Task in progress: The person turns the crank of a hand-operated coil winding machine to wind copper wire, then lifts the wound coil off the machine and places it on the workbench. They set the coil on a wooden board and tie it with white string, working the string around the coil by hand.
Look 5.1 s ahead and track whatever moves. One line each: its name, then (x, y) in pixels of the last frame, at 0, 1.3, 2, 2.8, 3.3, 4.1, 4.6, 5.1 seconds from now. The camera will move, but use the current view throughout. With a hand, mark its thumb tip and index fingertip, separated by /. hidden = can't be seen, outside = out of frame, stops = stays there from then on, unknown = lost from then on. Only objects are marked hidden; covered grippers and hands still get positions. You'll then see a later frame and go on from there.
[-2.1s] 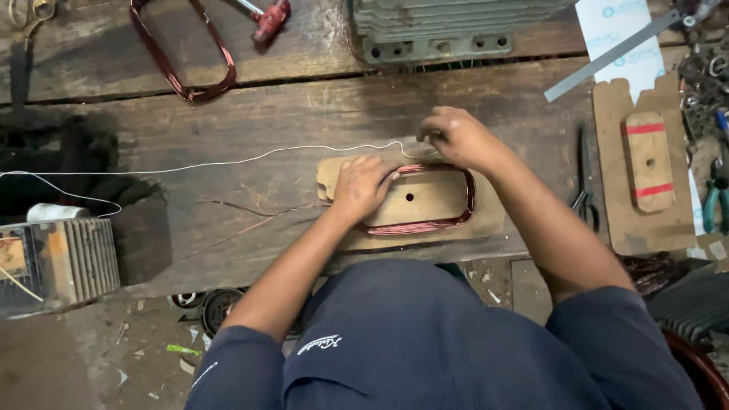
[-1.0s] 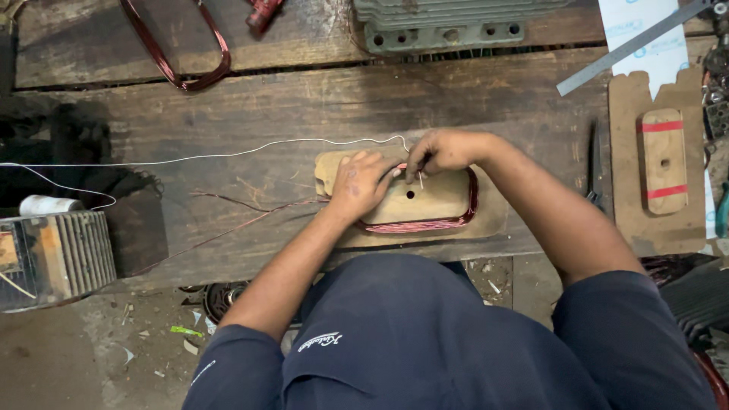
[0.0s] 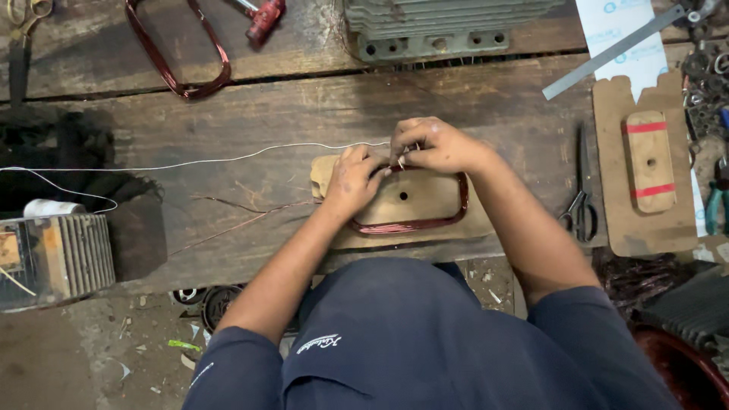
white string: (273, 147) (275, 141) (279, 130) (277, 121) (266, 108) (267, 135) (273, 135) (275, 136)
left hand: (388, 172)/(387, 161) (391, 118)/(402, 118) (428, 133)/(434, 136) (441, 118)/(450, 118) (365, 147)/(350, 144) (339, 164)/(331, 164) (406, 164)/(407, 149) (405, 170)/(411, 160)
right hand: (409, 162)/(397, 159) (422, 170)/(419, 157) (420, 160)/(421, 155) (412, 166)/(411, 160) (416, 162)/(416, 162) (420, 161)/(421, 158) stops

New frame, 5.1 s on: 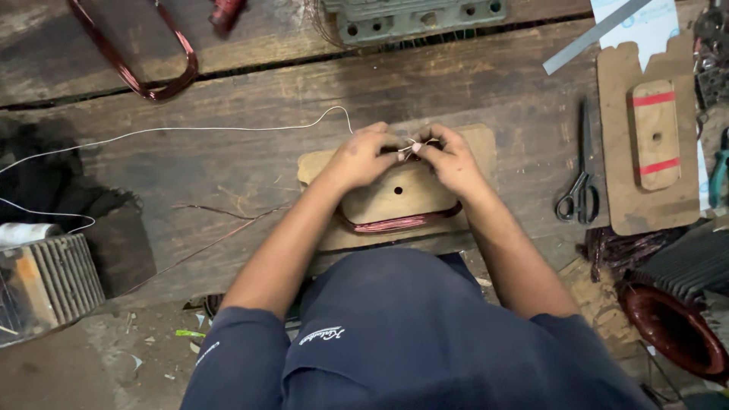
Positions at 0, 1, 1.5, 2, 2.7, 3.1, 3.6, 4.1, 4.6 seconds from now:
copper wire coil with loose leads: (399, 194) (398, 193) (396, 192) (400, 189) (396, 187) (396, 187) (394, 185) (393, 182) (389, 180)
white string: (256, 129) (252, 128) (255, 129) (257, 133) (254, 139) (255, 139) (253, 138) (251, 142) (253, 134)
left hand: (398, 157)/(404, 145) (387, 149)/(393, 144) (390, 153)/(384, 149) (393, 144)/(388, 140) (390, 136)/(390, 132) (392, 131)/(388, 122) (388, 125)/(384, 117) (388, 121)/(385, 120) (380, 115)/(377, 111)
right hand: (417, 148)/(417, 145) (408, 149)/(412, 140) (414, 157)/(410, 153) (394, 205)/(391, 197) (393, 194)/(391, 194) (399, 186)/(399, 184) (394, 184)/(396, 181) (388, 184)/(388, 182) (388, 178)/(389, 175)

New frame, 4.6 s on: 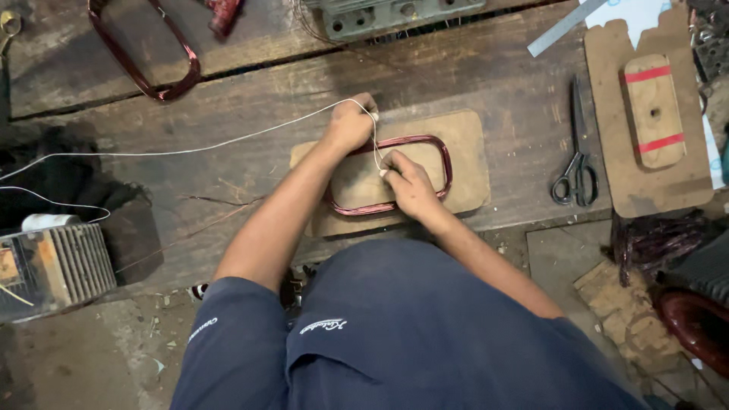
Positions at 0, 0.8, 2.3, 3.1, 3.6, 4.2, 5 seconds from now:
white string: (256, 134) (250, 140) (252, 155) (253, 156) stops
left hand: (378, 113)/(375, 109) (371, 117)/(369, 112) (388, 141)/(380, 120) (386, 139)/(383, 136) (384, 140)/(383, 134) (381, 138)/(381, 131) (381, 134)/(370, 130)
right hand: (386, 172)/(387, 170) (383, 174)/(384, 175) (400, 96)/(392, 90) (401, 142)/(398, 121) (399, 139)/(405, 125) (388, 149)/(399, 135) (389, 139)/(395, 136)

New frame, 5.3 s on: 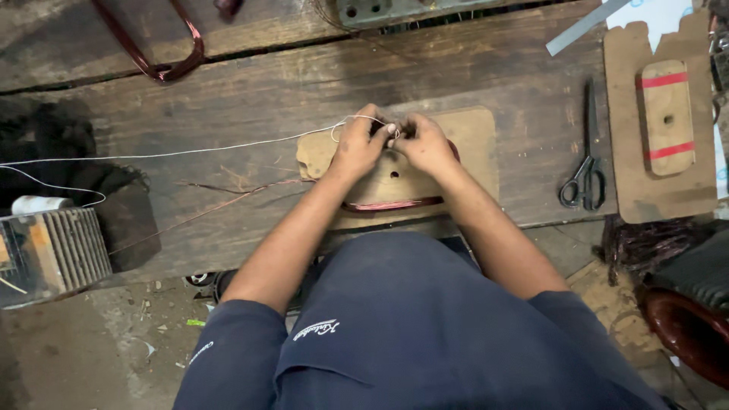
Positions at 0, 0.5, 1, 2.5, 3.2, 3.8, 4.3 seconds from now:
white string: (262, 141) (263, 142) (261, 142) (261, 142) (270, 142) (244, 77) (250, 140)
left hand: (391, 127)/(382, 123) (392, 127)/(385, 124) (393, 127)/(386, 125) (396, 117)/(391, 113) (403, 114)/(398, 111) (421, 44)/(415, 50) (382, 138)/(365, 125)
right hand: (391, 141)/(400, 133) (401, 134)/(401, 128) (406, 133)/(408, 127) (395, 161)/(400, 145) (409, 163)/(415, 158) (397, 115)/(399, 109) (388, 105)/(392, 99)

